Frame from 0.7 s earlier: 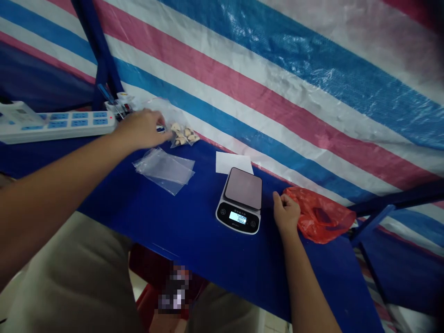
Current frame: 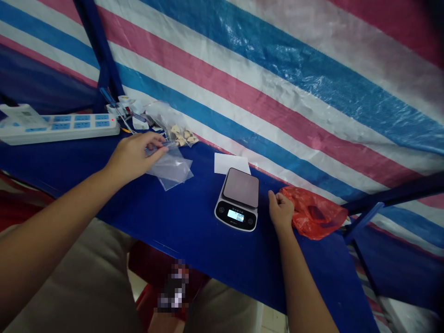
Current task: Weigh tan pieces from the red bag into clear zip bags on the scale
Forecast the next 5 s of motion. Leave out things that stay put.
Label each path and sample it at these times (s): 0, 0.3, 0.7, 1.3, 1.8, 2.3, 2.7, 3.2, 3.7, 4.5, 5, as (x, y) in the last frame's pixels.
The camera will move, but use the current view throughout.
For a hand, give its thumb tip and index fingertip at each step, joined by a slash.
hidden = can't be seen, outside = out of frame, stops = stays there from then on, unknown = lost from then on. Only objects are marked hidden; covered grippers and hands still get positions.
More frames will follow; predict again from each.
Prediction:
clear zip bag: (169, 166) (243, 182) (251, 227) (244, 232) (237, 213) (239, 227) (233, 221) (232, 222) (230, 237) (236, 238) (236, 229)
left hand: (167, 149)/(166, 143) (244, 169)/(245, 157) (261, 196)/(262, 183) (260, 200)/(260, 190) (260, 183)/(263, 189) (263, 188)/(270, 206) (266, 191)/(270, 206) (266, 196)/(269, 208) (273, 210)/(271, 219) (271, 199)/(270, 214) (264, 186)/(268, 200)

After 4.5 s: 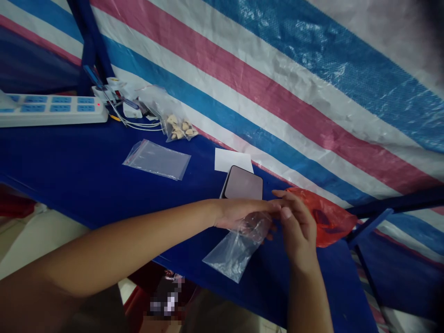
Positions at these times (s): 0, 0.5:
clear zip bag: (238, 248) (239, 239)
left hand: (282, 206)/(279, 223) (275, 191)/(277, 207)
right hand: (284, 207)/(277, 195) (342, 227)/(358, 235)

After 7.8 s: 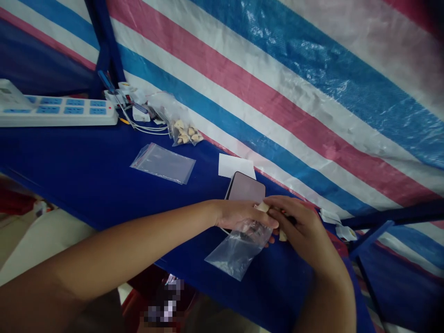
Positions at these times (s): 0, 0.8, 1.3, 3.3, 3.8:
clear zip bag: (239, 248) (235, 251) (241, 247) (253, 199) (252, 197)
handful of tan pieces: (266, 211) (248, 231) (240, 246) (256, 192) (249, 191)
single tan piece: hidden hidden (295, 222) hidden (287, 211)
left hand: (280, 227)/(280, 230) (281, 235)/(282, 239) (276, 252)/(289, 226) (265, 176)/(265, 175) (228, 153)/(224, 161)
right hand: (272, 209)/(262, 200) (270, 223)/(258, 205) (307, 199)/(302, 194) (291, 201)/(283, 202) (289, 211)/(291, 210)

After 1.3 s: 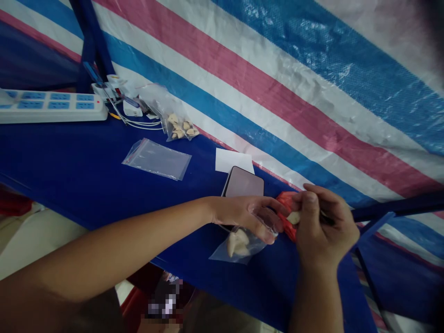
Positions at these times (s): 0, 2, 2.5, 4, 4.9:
clear zip bag: (239, 243) (251, 194) stops
red plastic bag: (290, 211) (290, 211) (290, 211) (306, 223) (314, 219)
handful of tan pieces: (238, 242) (254, 187) (248, 186) stops
single tan piece: (294, 217) hidden (286, 206) (245, 195) (245, 195)
left hand: (274, 249)/(288, 222) (263, 169)/(262, 169) (224, 147)/(221, 156) (231, 157)/(223, 165) (231, 158)/(222, 166)
right hand: (306, 192)/(302, 188) (291, 196)/(282, 197) (288, 206)/(290, 204) (319, 218)/(313, 219) (292, 214)/(291, 215)

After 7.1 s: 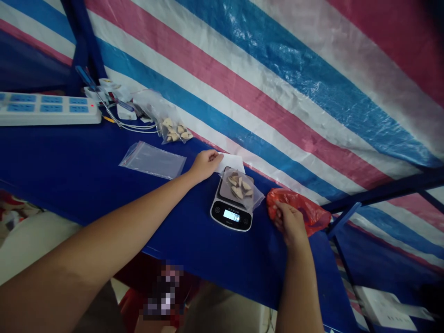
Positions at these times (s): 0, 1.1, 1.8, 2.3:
left hand: (223, 156)/(217, 164) (220, 151)/(205, 159) (238, 175)/(243, 173) (244, 189)/(249, 193)
right hand: (274, 200)/(276, 210) (267, 194)/(272, 204) (262, 203)/(260, 205) (250, 190)/(251, 197)

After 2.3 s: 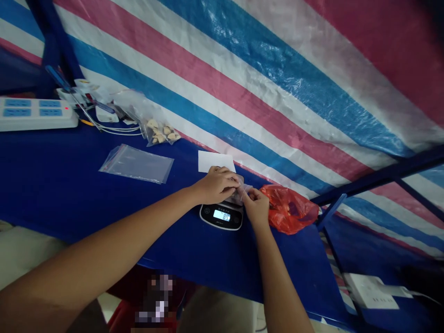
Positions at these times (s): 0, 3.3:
clear zip bag: (234, 191) (243, 196)
left hand: (234, 188)/(239, 192) (229, 177)/(229, 179)
right hand: (240, 189)/(242, 196) (288, 201)/(290, 201)

